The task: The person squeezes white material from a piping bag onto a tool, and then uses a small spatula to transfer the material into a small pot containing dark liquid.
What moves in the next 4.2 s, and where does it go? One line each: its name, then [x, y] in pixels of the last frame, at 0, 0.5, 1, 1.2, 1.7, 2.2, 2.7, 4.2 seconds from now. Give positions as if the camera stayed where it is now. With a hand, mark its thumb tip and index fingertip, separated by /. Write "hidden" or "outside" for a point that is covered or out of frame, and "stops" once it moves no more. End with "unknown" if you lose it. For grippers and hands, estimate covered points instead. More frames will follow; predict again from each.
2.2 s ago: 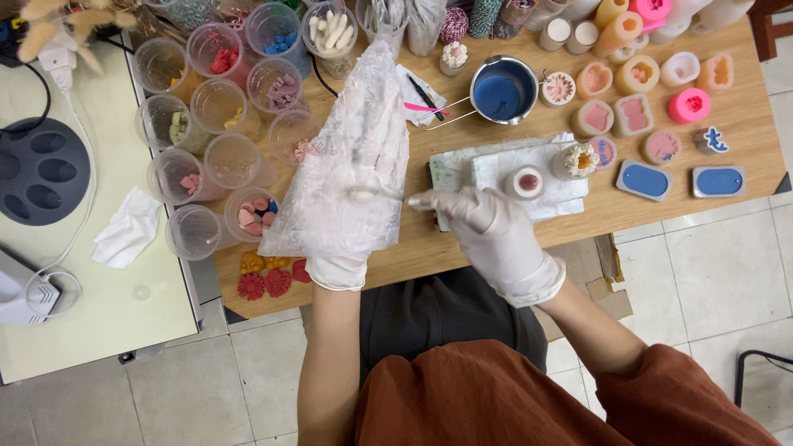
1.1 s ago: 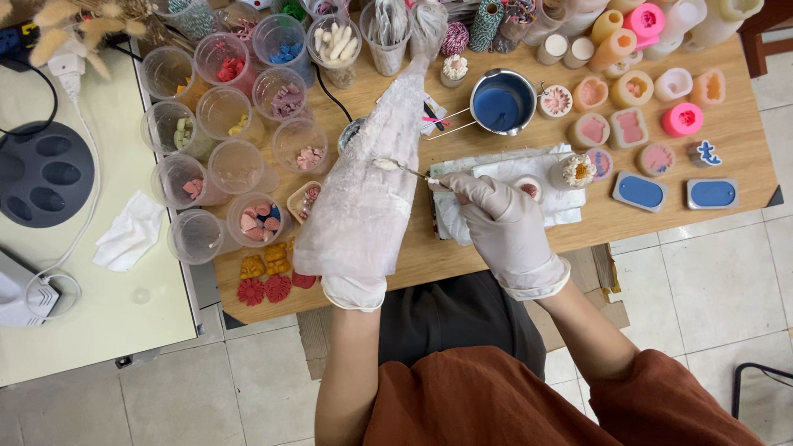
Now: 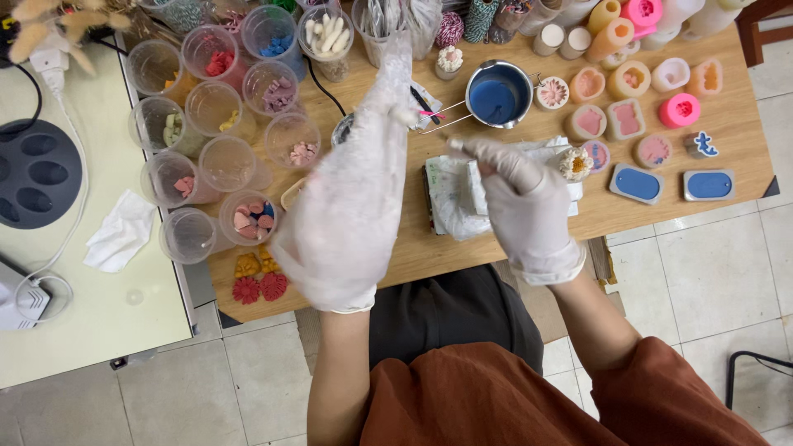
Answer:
translucent plastic piping bag: [353, 198] [299, 178] [314, 183] [321, 184] [295, 199] [266, 216] [271, 212] [334, 196]
slim gold metal spatula: [440, 134] [429, 123] [370, 122] [366, 110] [321, 196] [321, 223] [324, 222] [385, 210]
left hand: [339, 187]/[353, 163] [290, 180]/[299, 153] [307, 185]/[318, 164] [317, 188]/[325, 168] [313, 185]/[312, 164] [237, 208]/[256, 177] [241, 207]/[263, 183] [289, 198]/[318, 173]
right hand: [476, 169]/[462, 152] [461, 148]/[454, 131] [415, 151]/[404, 136] [407, 139]/[394, 118] [363, 230]/[349, 208] [375, 185]/[388, 176] [381, 176]/[379, 182] [423, 219]/[409, 205]

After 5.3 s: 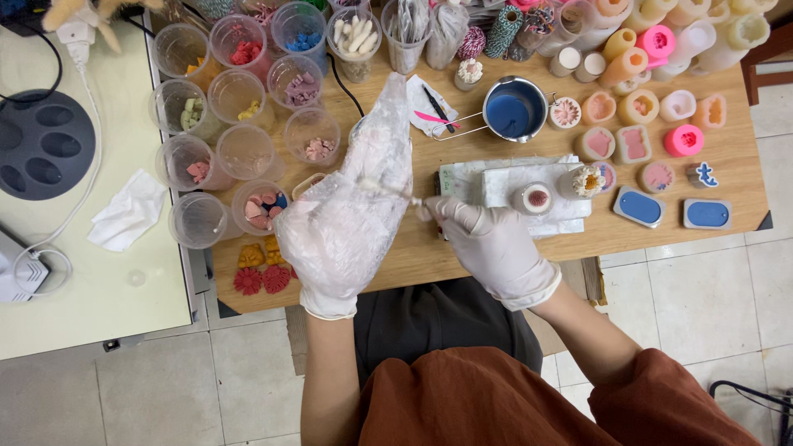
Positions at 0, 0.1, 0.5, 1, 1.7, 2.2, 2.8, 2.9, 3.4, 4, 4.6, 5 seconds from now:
slim gold metal spatula: [409, 198] [412, 201] [404, 219] [419, 180] [417, 223] [418, 215] [437, 152] [434, 153] [436, 141] [428, 153] [405, 228] [403, 230]
left hand: [304, 209]/[327, 192] [303, 206]/[330, 187] [298, 193]/[334, 168] [309, 199]/[347, 169] [355, 201]/[359, 168] [381, 203]/[361, 161] [373, 207]/[363, 172] [370, 206]/[362, 172] [362, 209]/[358, 174] [347, 208]/[347, 172] [339, 206]/[343, 167] [336, 199]/[362, 161]
right hand: [441, 215]/[434, 206] [440, 216]/[435, 208] [435, 235]/[424, 231] [451, 209]/[438, 209] [441, 252]/[426, 250] [443, 236]/[437, 233] [466, 183]/[466, 174] [465, 181]/[466, 174] [475, 176]/[476, 170] [462, 186]/[453, 179] [448, 231]/[440, 227] [450, 244]/[434, 233]

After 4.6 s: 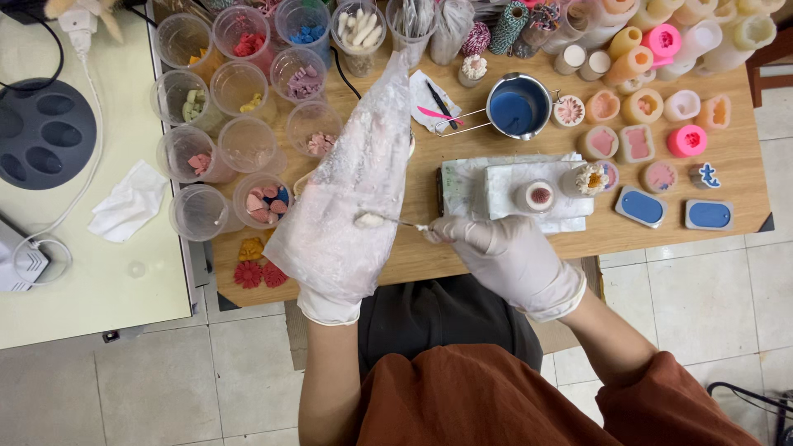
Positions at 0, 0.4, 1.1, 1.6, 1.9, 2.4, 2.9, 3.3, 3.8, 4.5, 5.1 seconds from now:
translucent plastic piping bag: [351, 196] [355, 189] [376, 195] [381, 182] [369, 183] [364, 192] [335, 191] [301, 197] [278, 224] [260, 239] [303, 229]
slim gold metal spatula: [409, 224] [406, 227] [457, 157] [450, 143] [434, 198] [427, 221] [404, 199] [375, 227] [375, 124] [350, 111] [350, 111]
left hand: [343, 201]/[347, 163] [340, 194]/[366, 156] [346, 197]/[382, 163] [341, 199]/[378, 168] [330, 191]/[374, 151] [319, 197]/[364, 155] [317, 199]/[338, 154] [267, 200]/[292, 152] [244, 206]/[262, 177] [255, 231]/[254, 197] [287, 207]/[300, 187]
right hand: [451, 228]/[443, 223] [453, 241]/[437, 230] [494, 183]/[490, 181] [495, 172]/[491, 166] [482, 207]/[471, 200] [459, 235]/[450, 231] [443, 209]/[423, 198] [413, 233]/[404, 235] [396, 115]/[399, 114] [405, 193]/[416, 186] [328, 276]/[341, 238]

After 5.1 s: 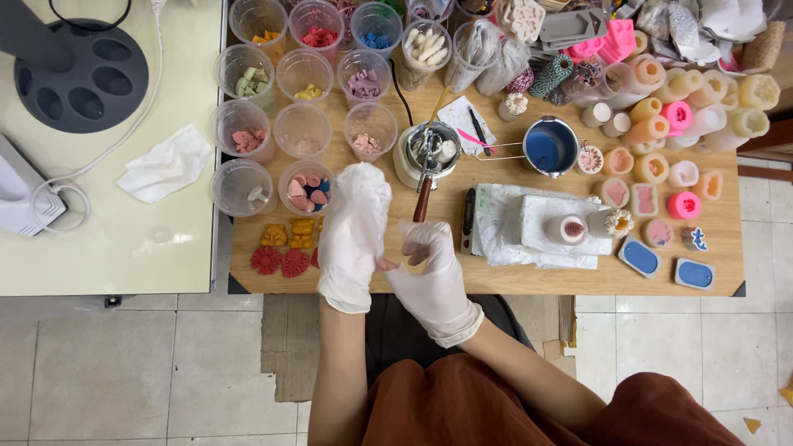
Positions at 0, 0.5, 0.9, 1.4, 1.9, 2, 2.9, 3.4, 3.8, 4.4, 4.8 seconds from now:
translucent plastic piping bag: [357, 217] [374, 230] [376, 249] [399, 259] [433, 332] [426, 337] [406, 302] [398, 257] [337, 231] [159, 127] [162, 136]
left hand: [349, 192]/[360, 176] [365, 211]/[378, 186] [373, 242]/[382, 210] [377, 257]/[398, 225] [436, 306]/[442, 301] [446, 316]/[452, 310] [399, 331]/[426, 299] [361, 270]/[347, 280] [283, 258]/[277, 267] [121, 138]/[86, 134] [362, 195]/[354, 176]
right hand: [379, 268]/[404, 231] [407, 268]/[383, 266] [393, 265]/[363, 272] [407, 256]/[376, 264] [419, 295]/[397, 300] [417, 306]/[398, 310] [428, 279]/[422, 283] [437, 236]/[443, 235] [379, 190]/[376, 187] [448, 196]/[425, 191] [493, 177]/[491, 164]

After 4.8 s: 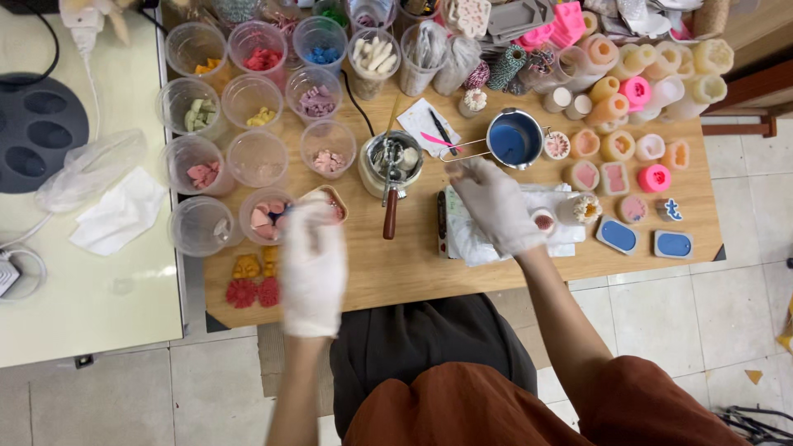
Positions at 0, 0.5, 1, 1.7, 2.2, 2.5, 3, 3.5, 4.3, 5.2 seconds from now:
black tweezers: [442, 131] [442, 131] [442, 131] [442, 131] [442, 131] [442, 131] [442, 131] [442, 131] [434, 135] [415, 179]
left hand: [321, 224]/[310, 205] [394, 206]/[370, 195] [389, 216]/[372, 204] [392, 221]/[372, 203] [403, 242]/[398, 235] [399, 235]/[402, 233] [389, 237]/[393, 233] [383, 239]/[384, 234] [381, 238]/[365, 221] [381, 248]/[368, 231]
right hand: [456, 180]/[453, 166] [435, 138]/[436, 121] [463, 129]/[460, 126] [435, 151]/[433, 140] [392, 195]/[395, 193] [409, 134]/[403, 132] [414, 135]/[412, 137] [440, 121]/[437, 106] [447, 136]/[450, 134] [425, 167]/[443, 163]

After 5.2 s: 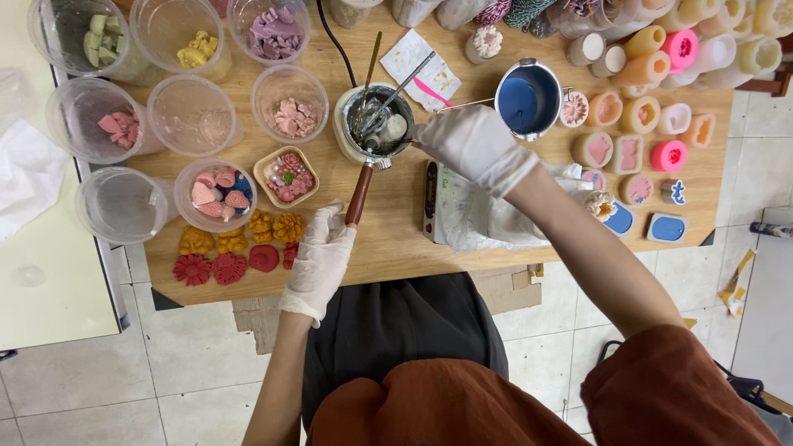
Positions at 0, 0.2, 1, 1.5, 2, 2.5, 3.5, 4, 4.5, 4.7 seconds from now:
black tweezers: [405, 142] [390, 137] [380, 121] [372, 120] [376, 121] [377, 127] [407, 133] [403, 138] [399, 135] [410, 137]
left hand: [356, 230]/[342, 205] [362, 224]/[350, 202] [367, 218]/[357, 205] [364, 218]/[360, 203] [364, 217]/[359, 203] [364, 217]/[360, 204] [359, 217]/[358, 201] [358, 217]/[357, 201] stops
right hand: [421, 136]/[445, 133] [398, 129]/[421, 128] [393, 117]/[413, 110] [379, 72]/[397, 67] [382, 81]/[401, 74] [392, 93]/[411, 85] [426, 120]/[445, 117] [430, 114]/[452, 122] [421, 114]/[439, 117] [425, 125]/[447, 121]

